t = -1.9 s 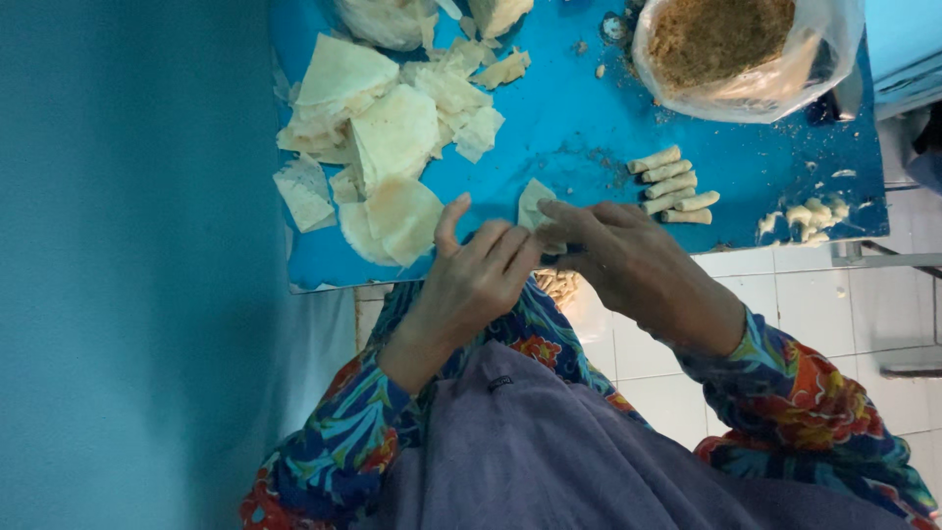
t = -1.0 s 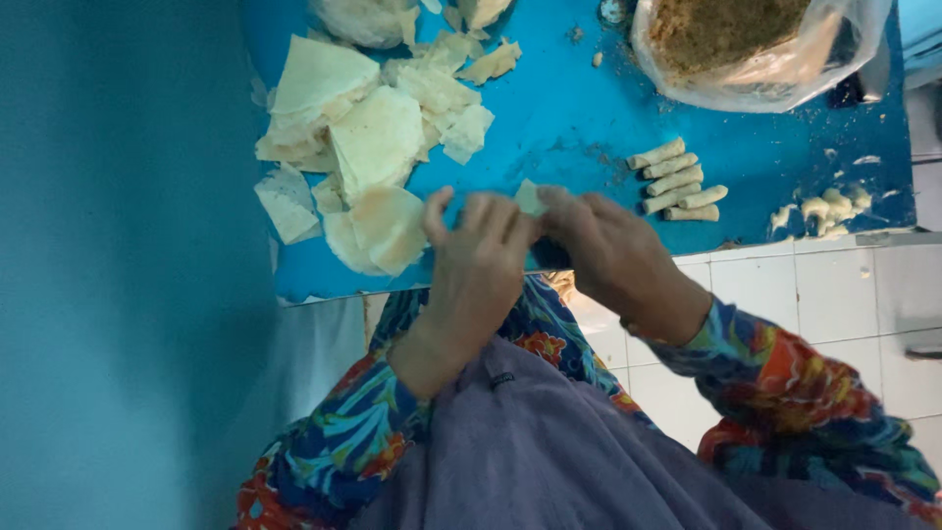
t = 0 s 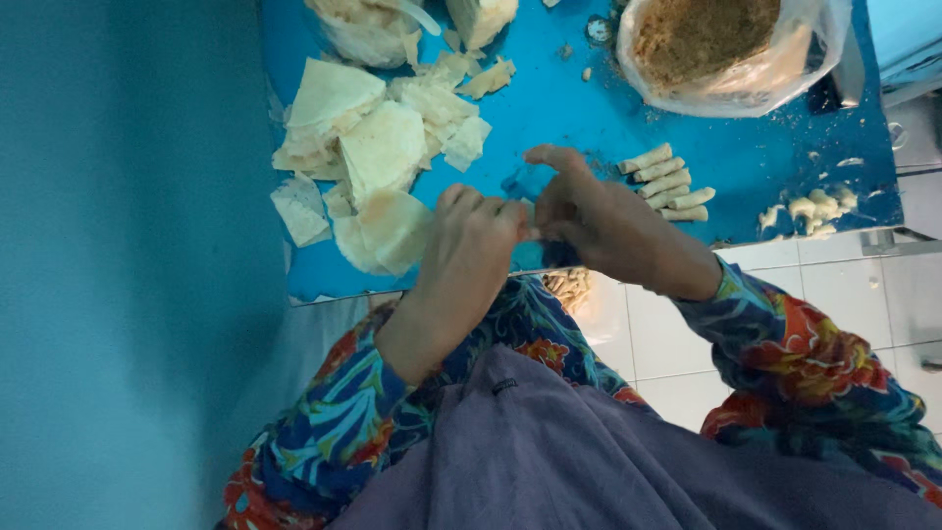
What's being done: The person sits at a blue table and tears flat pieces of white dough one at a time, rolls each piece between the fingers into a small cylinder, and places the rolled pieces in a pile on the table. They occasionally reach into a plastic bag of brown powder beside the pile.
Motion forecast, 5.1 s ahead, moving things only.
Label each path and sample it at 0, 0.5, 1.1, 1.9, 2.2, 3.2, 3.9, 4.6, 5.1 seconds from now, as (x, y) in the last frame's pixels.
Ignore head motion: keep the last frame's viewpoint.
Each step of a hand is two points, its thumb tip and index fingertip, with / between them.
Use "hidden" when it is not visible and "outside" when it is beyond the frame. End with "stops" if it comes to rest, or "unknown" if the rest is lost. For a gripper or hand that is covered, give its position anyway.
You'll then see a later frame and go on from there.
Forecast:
thin white dough wrapper: (528, 222) (528, 216) (519, 203) (663, 171) stops
thin white dough wrapper: (395, 231) (395, 231) (424, 229) (513, 211) (551, 221) (535, 236) stops
left hand: (521, 230)/(523, 222) (509, 268)/(513, 234) (398, 196)/(401, 202) (482, 195)/(496, 181) (526, 221)/(528, 193) (512, 284)/(510, 253) (508, 283)/(512, 251) stops
right hand: (546, 234)/(535, 162) (557, 252)/(542, 213) (538, 226)/(531, 157) (591, 235)/(608, 148) (587, 221)/(615, 146) (798, 280)/(766, 229) (823, 269)/(783, 245) (572, 223)/(541, 187) (578, 247)/(522, 235)

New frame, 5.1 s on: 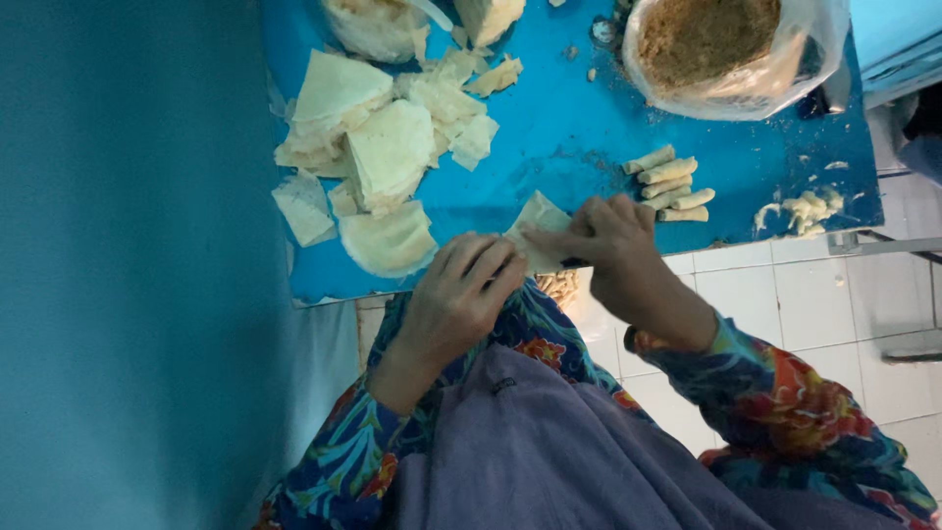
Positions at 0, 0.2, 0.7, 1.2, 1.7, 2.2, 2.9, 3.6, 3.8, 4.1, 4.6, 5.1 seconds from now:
left hand: (516, 277)/(519, 254) (518, 278)/(521, 255) (512, 280)/(517, 259) (514, 279)/(519, 260) (516, 280)/(518, 261) (516, 279)/(520, 261) (515, 278)/(519, 263) (516, 286)/(516, 274) stops
right hand: (585, 246)/(530, 234) (612, 227)/(564, 213) (586, 233)/(542, 203) (610, 253)/(580, 225) (600, 263)/(561, 238) (594, 233)/(554, 194) (619, 274)/(598, 227) (655, 33)/outside (640, 27)/outside (675, 6)/outside (540, 259)/(542, 239) (583, 244)/(584, 216)

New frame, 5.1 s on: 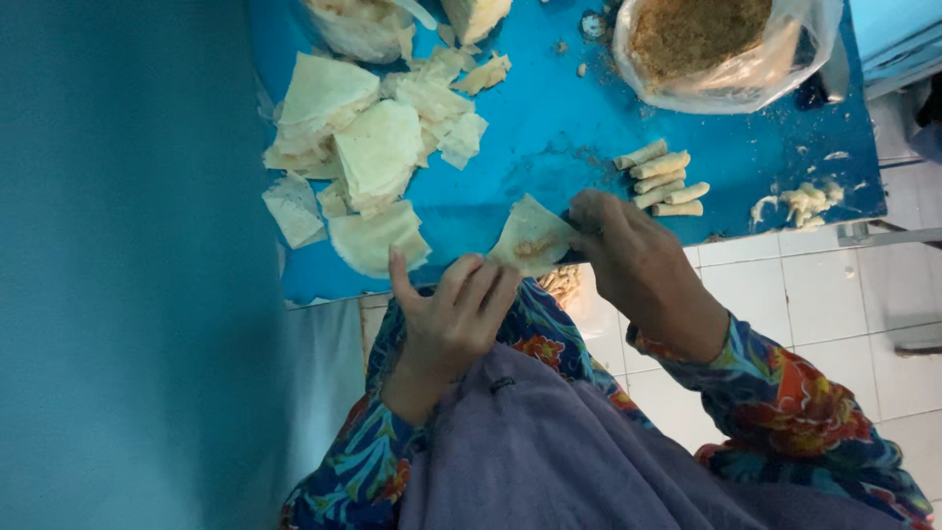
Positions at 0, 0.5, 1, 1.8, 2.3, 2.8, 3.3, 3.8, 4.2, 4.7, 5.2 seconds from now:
thin white dough wrapper: (533, 238) (538, 235) (534, 230) (527, 227) stops
left hand: (502, 275)/(507, 268) (506, 282)/(527, 273) (530, 283)/(534, 263) (533, 276)/(533, 264) (528, 258)/(529, 255) (522, 247)/(523, 244) (529, 253)/(516, 245) (513, 253)/(527, 246) (522, 252)/(525, 247) (522, 245)/(526, 232) (521, 229)/(512, 228)
right hand: (574, 241)/(574, 212) (576, 240)/(562, 204) (566, 248)/(569, 202) (558, 266)/(549, 229) (544, 247)/(532, 202) (541, 247)/(510, 187) (551, 250)/(553, 185) (553, 241)/(547, 179) (550, 248)/(540, 205) (541, 245)/(530, 195) (543, 237)/(516, 164)

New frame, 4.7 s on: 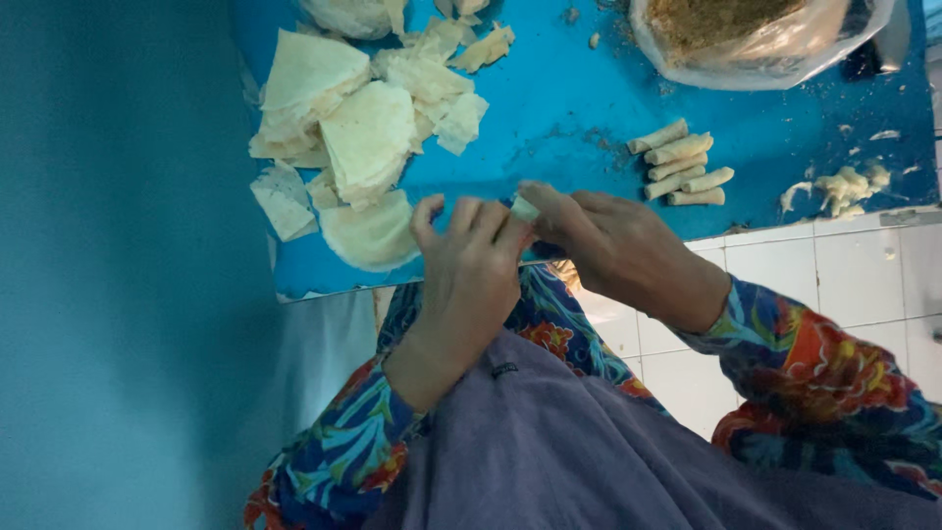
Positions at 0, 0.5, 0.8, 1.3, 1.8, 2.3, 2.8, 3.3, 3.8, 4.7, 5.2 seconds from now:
thin white dough wrapper: (525, 211) (527, 215) (524, 209) (530, 210) (526, 200) (527, 210) (520, 197) (510, 193) (699, 161) (709, 170) (709, 170)
thin white dough wrapper: (368, 231) (368, 231) (368, 231) (368, 231) (368, 231) (368, 231) (368, 231) (385, 215) (373, 222) (516, 246) (503, 246)
left hand: (523, 237)/(527, 223) (523, 219)/(513, 217) (509, 236)/(516, 229) (505, 222)/(517, 230) (513, 231)/(516, 220) (503, 254)/(508, 222) (522, 221)/(519, 167) (400, 237)/(385, 221) (359, 225)/(349, 213) (466, 243)/(509, 229) (457, 255)/(500, 231)
right hand: (542, 237)/(529, 185) (545, 228)/(514, 150) (548, 253)/(540, 186) (548, 222)/(527, 144) (546, 230)/(537, 174) (559, 238)/(545, 198) (556, 239)/(535, 175) (522, 203)/(527, 138) (708, 172)/(783, 94) (565, 243)/(627, 171) (534, 257)/(566, 184)

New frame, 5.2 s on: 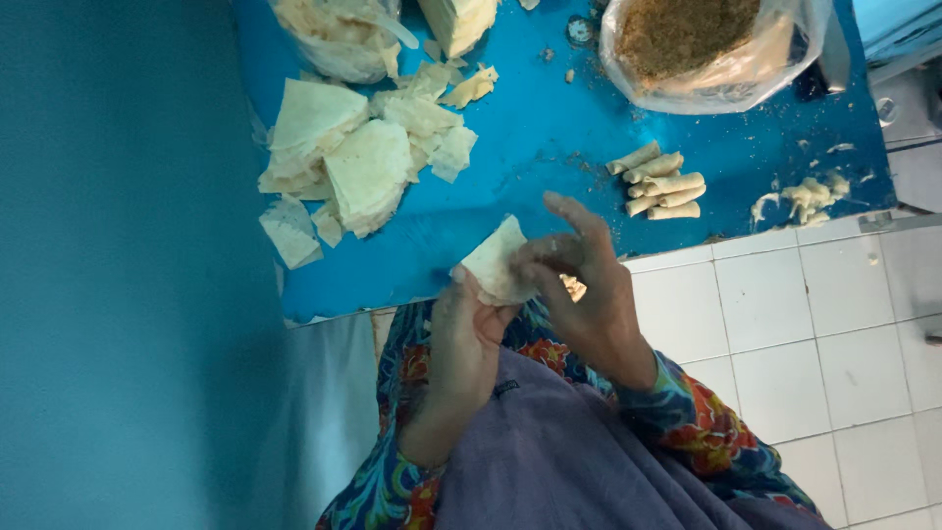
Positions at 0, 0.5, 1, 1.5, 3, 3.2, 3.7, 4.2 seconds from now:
thin white dough wrapper: (497, 264) (507, 254) (519, 249) (566, 241) (534, 234) (530, 234) (531, 221) (535, 251)
torn translucent dough wrapper: hidden hidden hidden (372, 250) (355, 260) stops
left hand: (455, 274)/(494, 250) (490, 283)/(529, 290) (495, 282)/(539, 276) (363, 253)/(352, 220) (510, 245)/(502, 243) (514, 238)/(504, 229) (527, 260)/(530, 228) (524, 257)/(516, 231)
right hand: (527, 272)/(552, 203) (514, 288)/(544, 235) (540, 273)/(576, 214) (601, 236)/(627, 169) (838, 256)/(801, 237) (717, 223)/(727, 192) (547, 245)/(586, 181) (557, 249)/(578, 201)

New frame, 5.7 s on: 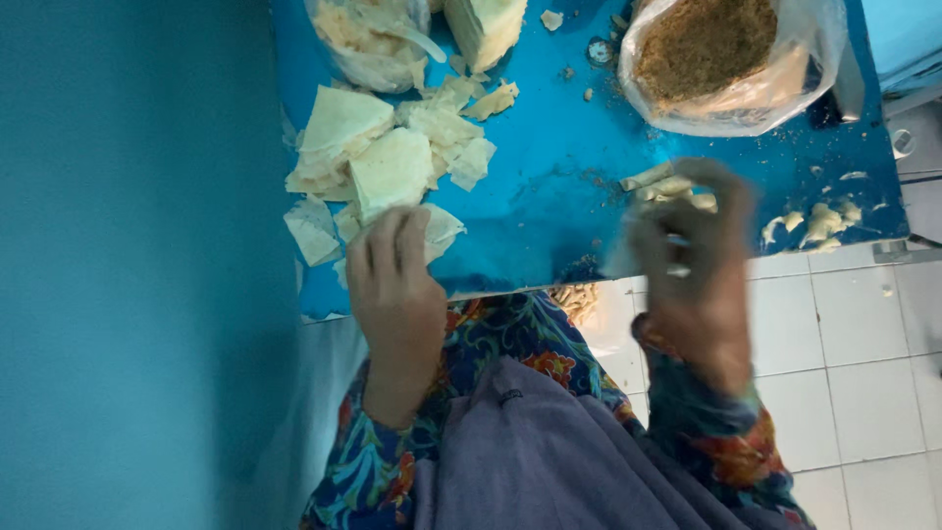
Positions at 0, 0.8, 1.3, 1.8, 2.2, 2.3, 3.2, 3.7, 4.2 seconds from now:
thin white dough wrapper: (624, 250) (556, 236) (545, 240) stops
left hand: (410, 247)/(421, 214) (519, 279)/(542, 257) (526, 298)/(529, 264) stops
right hand: (641, 230)/(683, 177) (584, 248)/(537, 204) (583, 216)/(558, 182) (601, 258)/(554, 250) (613, 257)/(562, 256) (603, 246)/(555, 221) (589, 265)/(548, 245) (634, 293)/(607, 255) (663, 74)/(651, 33)

